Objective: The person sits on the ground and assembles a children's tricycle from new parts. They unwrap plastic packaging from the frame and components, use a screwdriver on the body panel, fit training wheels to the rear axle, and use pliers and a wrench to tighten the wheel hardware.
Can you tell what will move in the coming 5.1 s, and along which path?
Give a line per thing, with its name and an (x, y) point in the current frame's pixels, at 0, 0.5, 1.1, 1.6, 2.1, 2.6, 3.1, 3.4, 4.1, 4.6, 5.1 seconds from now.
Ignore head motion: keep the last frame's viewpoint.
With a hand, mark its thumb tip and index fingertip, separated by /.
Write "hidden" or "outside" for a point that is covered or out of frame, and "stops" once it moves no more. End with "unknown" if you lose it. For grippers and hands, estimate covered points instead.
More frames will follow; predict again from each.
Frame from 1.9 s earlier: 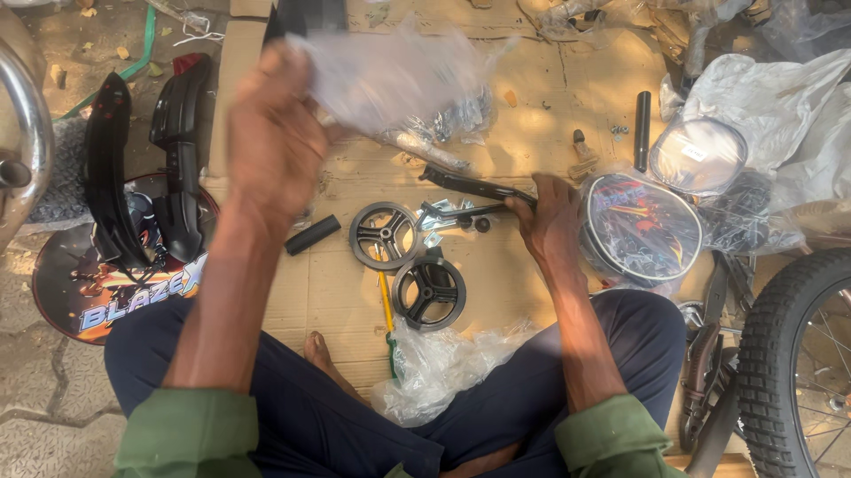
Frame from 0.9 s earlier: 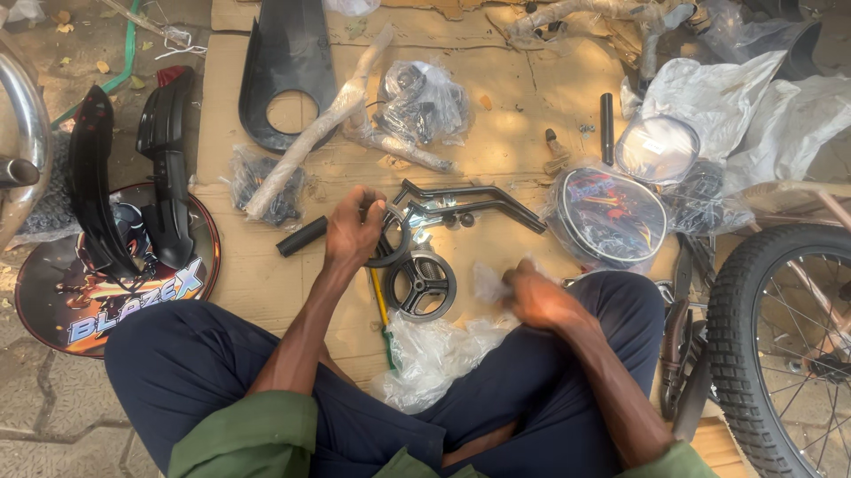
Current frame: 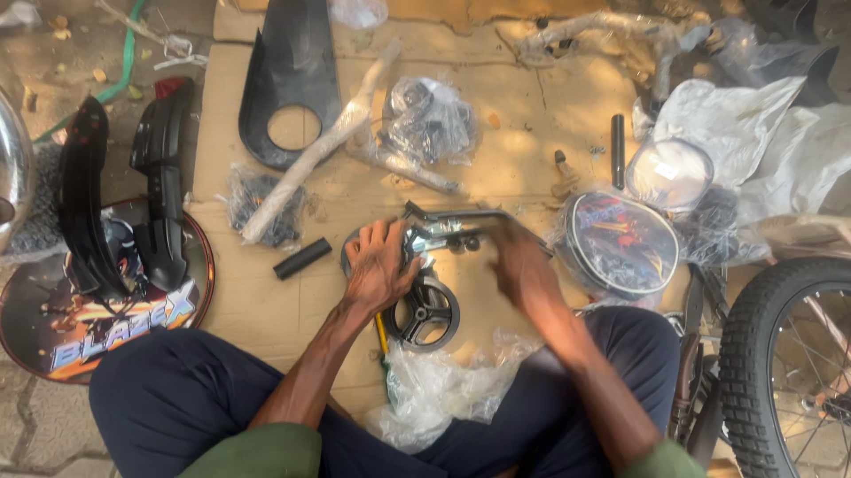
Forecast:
black training wheel: (379, 252) (385, 255) (366, 231) (369, 244) (371, 249) (371, 250) (366, 252) (357, 256) (357, 256) (357, 256) (369, 257)
bent black training wheel bracket: (476, 228) (461, 214) (457, 197) stops
bent black training wheel bracket: (479, 215) (469, 214) (472, 175) stops
silver metal clamp plate: (432, 235) (432, 235) (432, 235) (432, 235) (432, 216) (465, 218) (490, 201) (460, 231) (444, 229) (537, 173) (556, 168)
small silver metal clamp plate: hidden hidden hidden hidden hidden hidden (436, 213) (436, 213) (410, 218) hidden hidden
left hand: (421, 265)/(403, 223) (412, 280)/(378, 227) (380, 216)/(359, 203) (399, 254)/(363, 221) (398, 266)/(369, 229) (398, 268)/(369, 226) (400, 265)/(378, 220) (412, 268)/(425, 237) (415, 241)/(411, 232) (363, 222)/(356, 214) (401, 270)/(353, 222)
right hand: (490, 275)/(486, 240) (487, 225)/(483, 214) (452, 228)/(446, 212) (457, 220)/(453, 206) (437, 235)/(437, 215) (469, 194)/(458, 198) (512, 176)/(487, 183) (457, 238)/(463, 225) (439, 211)/(433, 220) (537, 143)/(533, 152) (561, 162)/(572, 154)

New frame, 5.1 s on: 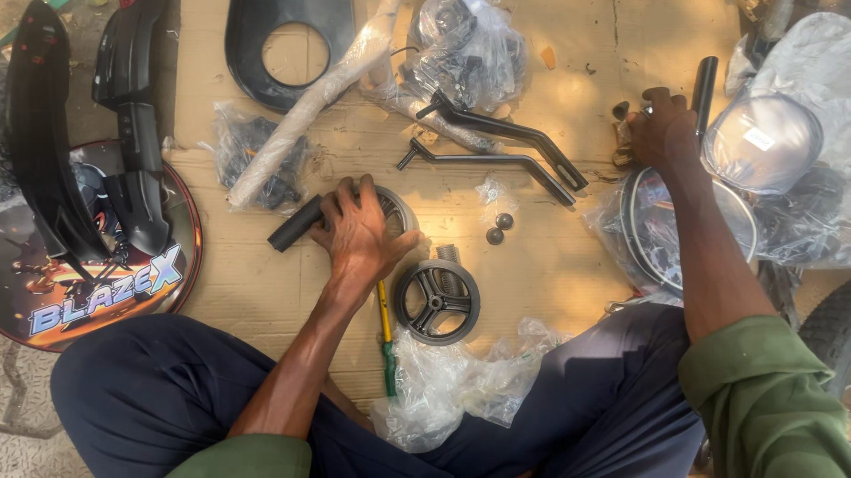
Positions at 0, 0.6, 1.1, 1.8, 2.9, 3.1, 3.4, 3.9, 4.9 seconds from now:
black training wheel: (382, 223) (411, 200) (404, 195) stops
silver metal clamp plate: (629, 129) (660, 125) stops
tiny clear hardware packet: (492, 193) (487, 197) (485, 200) (449, 203) (440, 201) (442, 205) (447, 208) (460, 218) (428, 204)
left hand: (418, 237)/(365, 178) (405, 182)/(384, 167) (439, 209)/(436, 197) (435, 199)/(439, 209) (438, 199)/(437, 213) (441, 199)/(442, 215) (444, 208)/(448, 219) (449, 212)/(457, 222) (417, 190)/(416, 203)
right hand: (625, 113)/(641, 103) (488, 200)/(495, 186) (479, 196)/(491, 181) (455, 214)/(452, 215) (458, 203)/(456, 196) (448, 212)/(441, 204) (457, 206)/(451, 211) (485, 189)/(470, 204) (462, 207)/(458, 200)

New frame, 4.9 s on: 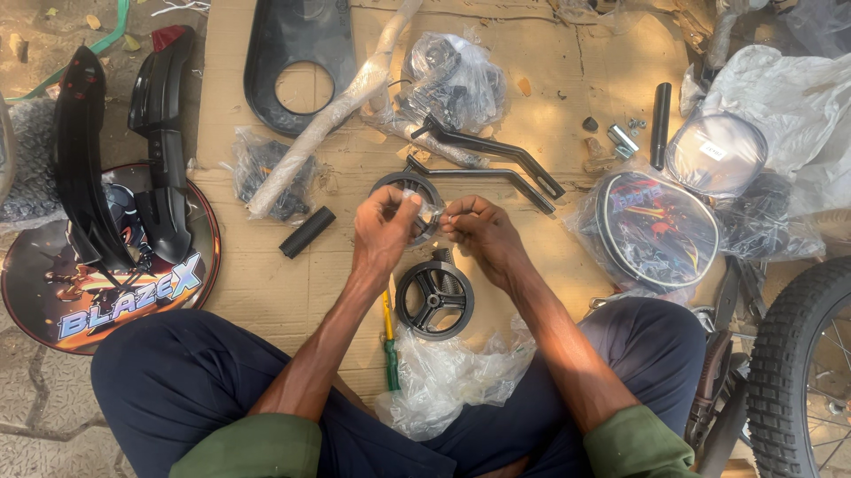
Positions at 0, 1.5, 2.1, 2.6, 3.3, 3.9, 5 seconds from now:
black training wheel: (404, 207) (402, 207) (456, 168) (448, 169) (434, 167) (402, 144) (439, 190)
bent black training wheel bracket: (485, 173) (321, 214) (353, 227) (402, 210) (382, 212) (355, 275) (365, 242)
left hand: (414, 201)/(413, 213) (321, 159)/(308, 123) (393, 211)/(406, 164) (406, 224)/(423, 178) (408, 205)/(414, 174) (417, 196)/(408, 179) (434, 207)/(429, 215)
right hand: (454, 216)/(450, 210) (404, 227)/(430, 165) (484, 179)/(478, 157) (432, 210)/(452, 168) (488, 230)/(464, 215) (495, 214)/(499, 211) (463, 196)/(466, 188)

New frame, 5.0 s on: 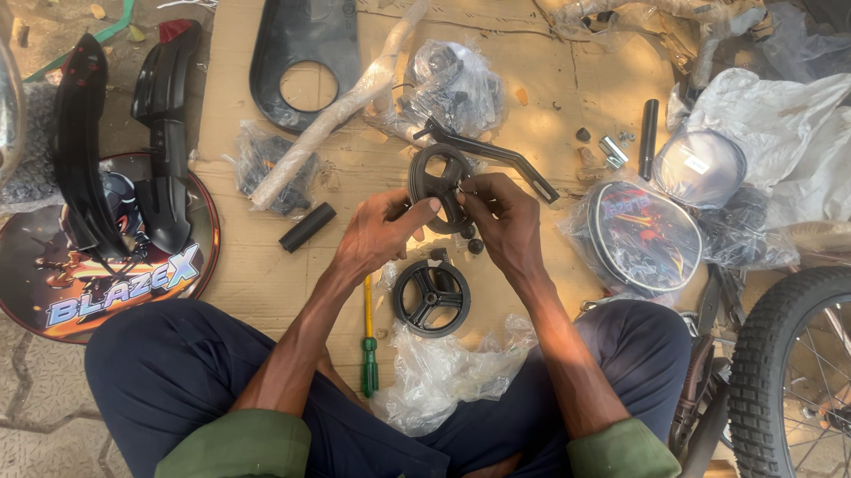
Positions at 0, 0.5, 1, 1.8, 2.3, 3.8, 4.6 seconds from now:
black training wheel: (443, 189) (444, 192) (448, 207) (444, 219) (430, 205) (423, 202) (428, 185)
bent black training wheel bracket: (366, 239) (350, 250) (329, 265) (329, 266) hidden hidden (323, 273)
small silver retaining clip: (460, 191) (456, 188) (474, 202) (452, 217) (440, 210) (428, 205) (435, 188)
left hand: (436, 205)/(430, 215) (437, 207)/(431, 219) (442, 227)/(435, 219) (441, 235)/(427, 236) (436, 219)/(418, 212) (423, 211)/(418, 209) (425, 196)/(423, 200)
right hand: (464, 196)/(466, 189) (464, 205)/(463, 189) (479, 202)/(476, 191) (460, 215)/(455, 201) (444, 222)/(443, 203) (692, 339)/(686, 317) (694, 408)/(691, 398)

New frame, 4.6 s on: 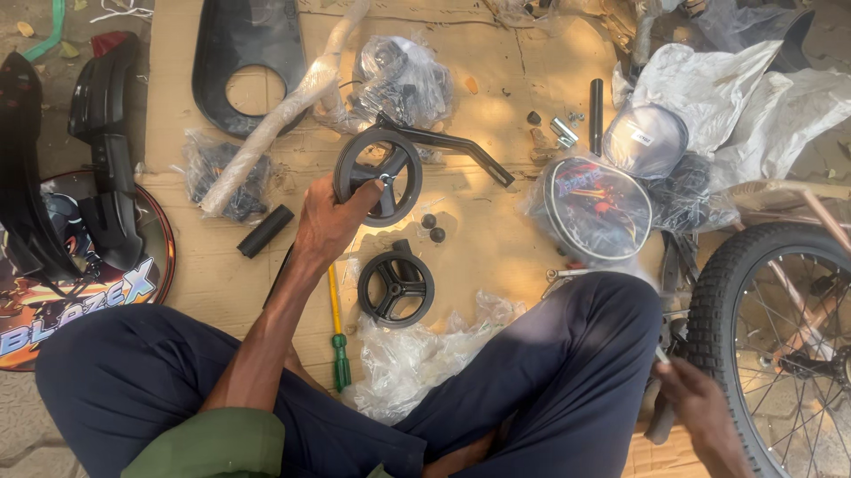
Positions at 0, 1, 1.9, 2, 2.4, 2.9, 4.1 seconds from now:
black training wheel: (379, 177) (360, 168) (355, 156) (358, 159) (354, 161) (364, 169) (397, 187)
bent black training wheel bracket: (282, 272) (274, 262) (254, 213) (252, 211) (234, 186) (240, 190) (274, 194)
small silver retaining clip: (386, 179) (368, 170) (365, 163) hidden hidden hidden hidden
silver slip-joint pliers: (662, 356) (753, 191) (592, 161) (544, 185) (443, 238) (430, 239) (435, 285)
left hand: (376, 187)/(376, 192) (360, 174)/(360, 168) (354, 177)/(351, 160) (355, 180)/(353, 161) (354, 184)/(346, 140) (362, 192)/(361, 155) (396, 212)/(383, 158)
right hand: (660, 369)/(658, 360) (714, 235)/(765, 169) (552, 221)/(556, 181) (521, 225)/(526, 183) (436, 271)/(429, 269) (427, 274)/(424, 256) (442, 293)/(431, 309)

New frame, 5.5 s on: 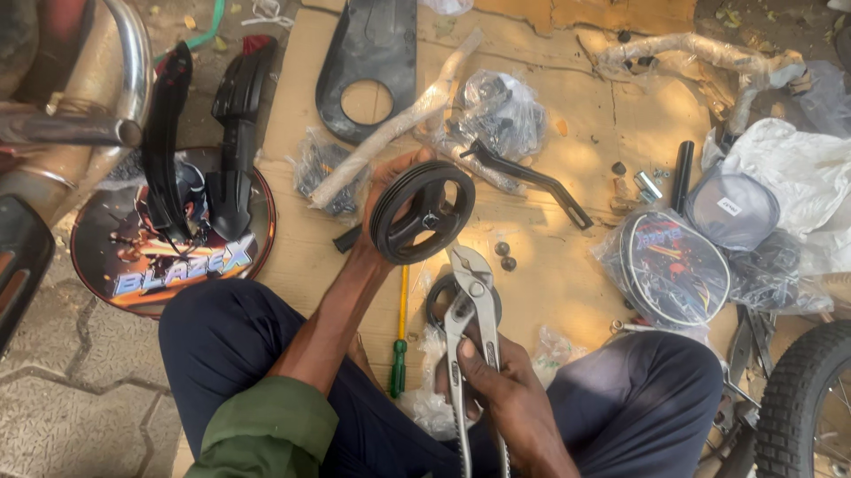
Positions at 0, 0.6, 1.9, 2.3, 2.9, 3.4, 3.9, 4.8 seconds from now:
black training wheel: (423, 212) (440, 231) (460, 244) (455, 239) (441, 186) (463, 215) (465, 218) (408, 167)
bent black training wheel bracket: hidden hidden hidden hidden (400, 245) (364, 219) (368, 220) (383, 243)
small silver retaining clip: (429, 220) hidden hidden hidden (447, 195) hidden hidden (417, 173)
silver slip-joint pliers: (473, 325) (455, 321) (468, 331) (486, 301) (492, 307) (495, 304) (500, 301) (563, 239)
left hand: (421, 160)/(435, 174) (457, 178)/(461, 204) (476, 190)/(483, 219) (476, 184)/(484, 216) (470, 137)/(474, 166) (496, 179)/(493, 196) (493, 182)/(491, 203) (405, 124)/(420, 127)
right hand: (466, 342)/(443, 333) (469, 326)/(423, 316) (450, 332)/(419, 351) (483, 310)/(493, 311) (498, 314)/(462, 297) (495, 302)/(453, 297) (483, 309)/(477, 320) (538, 259)/(556, 242)

